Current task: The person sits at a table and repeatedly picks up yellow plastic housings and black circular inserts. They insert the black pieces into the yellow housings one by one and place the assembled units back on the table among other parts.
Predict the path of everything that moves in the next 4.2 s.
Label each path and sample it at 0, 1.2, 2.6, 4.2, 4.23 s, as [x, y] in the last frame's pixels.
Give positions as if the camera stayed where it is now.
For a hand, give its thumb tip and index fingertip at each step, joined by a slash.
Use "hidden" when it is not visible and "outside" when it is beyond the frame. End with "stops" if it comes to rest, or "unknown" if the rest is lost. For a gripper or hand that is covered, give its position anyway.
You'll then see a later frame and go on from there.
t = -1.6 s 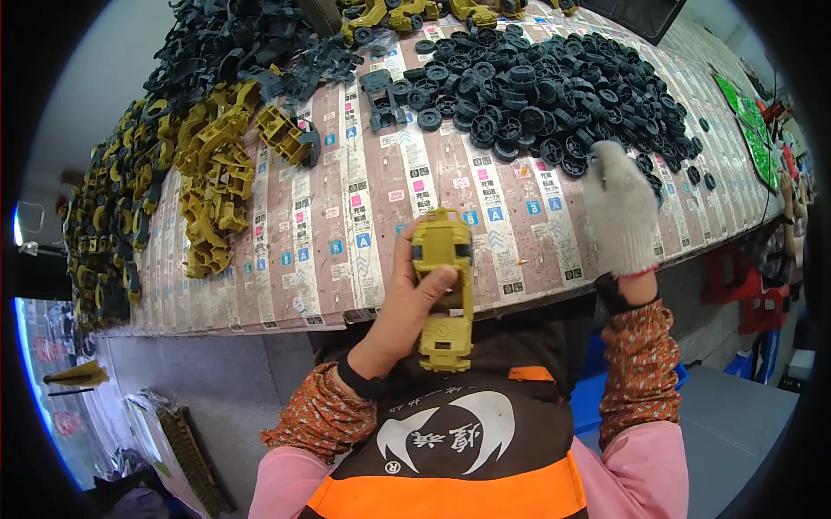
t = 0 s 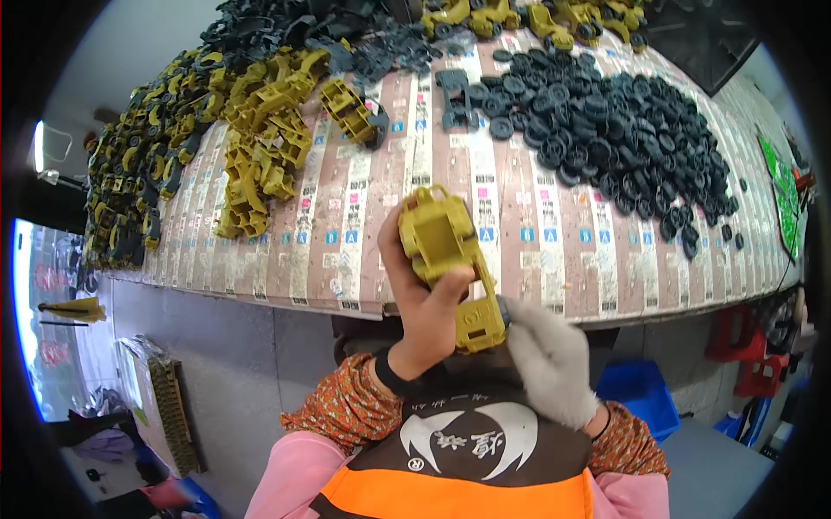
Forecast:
yellow plastic toy car housing: [453, 270] [482, 117] hidden hidden hidden
black plastic wheel: [503, 310] [482, 177] hidden hidden hidden
yellow plastic toy car housing: [348, 112] [348, 112] [346, 160] [444, 290] [446, 291]
left hand: [469, 266]/[404, 201] [438, 181]/[396, 135] [305, 164]/[362, 133] [430, 258]/[451, 243] [432, 259]/[452, 243]
right hand: [515, 333]/[506, 301] [489, 163]/[493, 160] [630, 191]/[629, 179] [548, 234]/[545, 203] [540, 241]/[536, 207]

